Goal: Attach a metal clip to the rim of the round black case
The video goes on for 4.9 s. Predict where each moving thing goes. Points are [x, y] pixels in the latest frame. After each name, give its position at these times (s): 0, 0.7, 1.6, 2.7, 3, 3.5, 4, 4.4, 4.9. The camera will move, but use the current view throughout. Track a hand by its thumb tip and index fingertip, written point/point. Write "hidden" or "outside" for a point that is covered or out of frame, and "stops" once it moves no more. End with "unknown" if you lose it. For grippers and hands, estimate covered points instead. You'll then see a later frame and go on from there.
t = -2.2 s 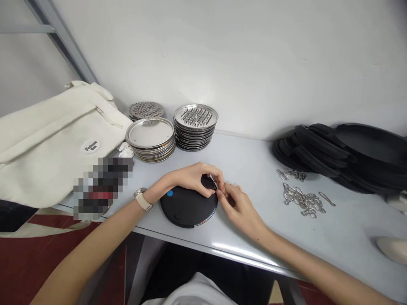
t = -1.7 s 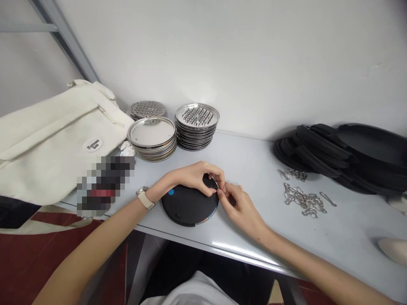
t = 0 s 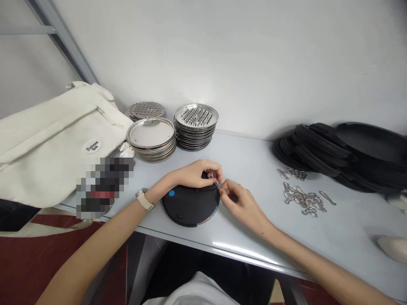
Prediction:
left hand: [212, 181]/[221, 185] [213, 191]/[219, 188] stops

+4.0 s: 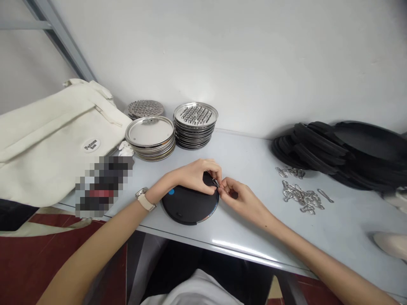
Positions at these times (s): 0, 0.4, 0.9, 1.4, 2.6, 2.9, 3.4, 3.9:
left hand: [212, 187]/[219, 186] [214, 189]/[220, 188] [213, 189]/[219, 188] [214, 189]/[220, 188] [213, 188]/[221, 187] [213, 188]/[221, 187] [208, 188]/[200, 179] [208, 197]/[204, 187]

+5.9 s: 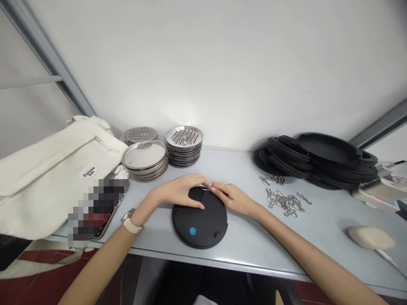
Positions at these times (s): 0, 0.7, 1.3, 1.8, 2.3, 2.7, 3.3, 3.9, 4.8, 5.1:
left hand: [204, 209]/[212, 191] [202, 196]/[207, 191] [204, 189]/[203, 192] [205, 189]/[205, 192] [206, 195]/[210, 190] [203, 219]/[213, 190] [205, 212]/[214, 193] stops

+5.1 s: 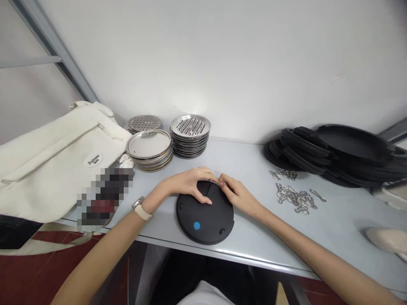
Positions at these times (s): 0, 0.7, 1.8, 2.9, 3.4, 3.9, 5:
round black case with blue sticker: [205, 212] [205, 212] [206, 212] [205, 214] [196, 213] [196, 214] [192, 213]
small metal clip: [216, 181] [215, 181] [217, 182] [219, 184] [224, 198] [221, 194] [217, 195]
left hand: [211, 205]/[222, 187] [211, 205]/[221, 187] [209, 201]/[219, 182] [220, 197]/[207, 193] [212, 201]/[208, 197] [215, 199]/[207, 196] [210, 202]/[200, 195]
right hand: [221, 183]/[222, 190] [221, 183]/[223, 190] [224, 185]/[229, 191] [225, 186]/[226, 191] [222, 193]/[229, 200] [220, 192]/[223, 196] [223, 205]/[216, 193]

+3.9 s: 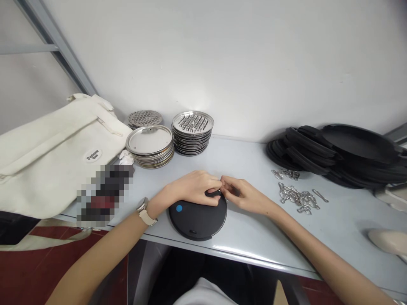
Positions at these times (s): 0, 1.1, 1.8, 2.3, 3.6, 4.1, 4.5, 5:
left hand: [217, 198]/[209, 195] [211, 200]/[201, 193] [210, 201]/[201, 191] [210, 201]/[200, 192] [213, 197]/[201, 193] [213, 196]/[202, 191] [215, 195]/[205, 192] [214, 197]/[206, 196]
right hand: [222, 191]/[225, 195] [225, 204]/[218, 191] [223, 204]/[216, 193] [221, 203]/[215, 193] [223, 184]/[225, 188] [221, 183]/[220, 187] [219, 185]/[225, 192] [218, 186]/[228, 196]

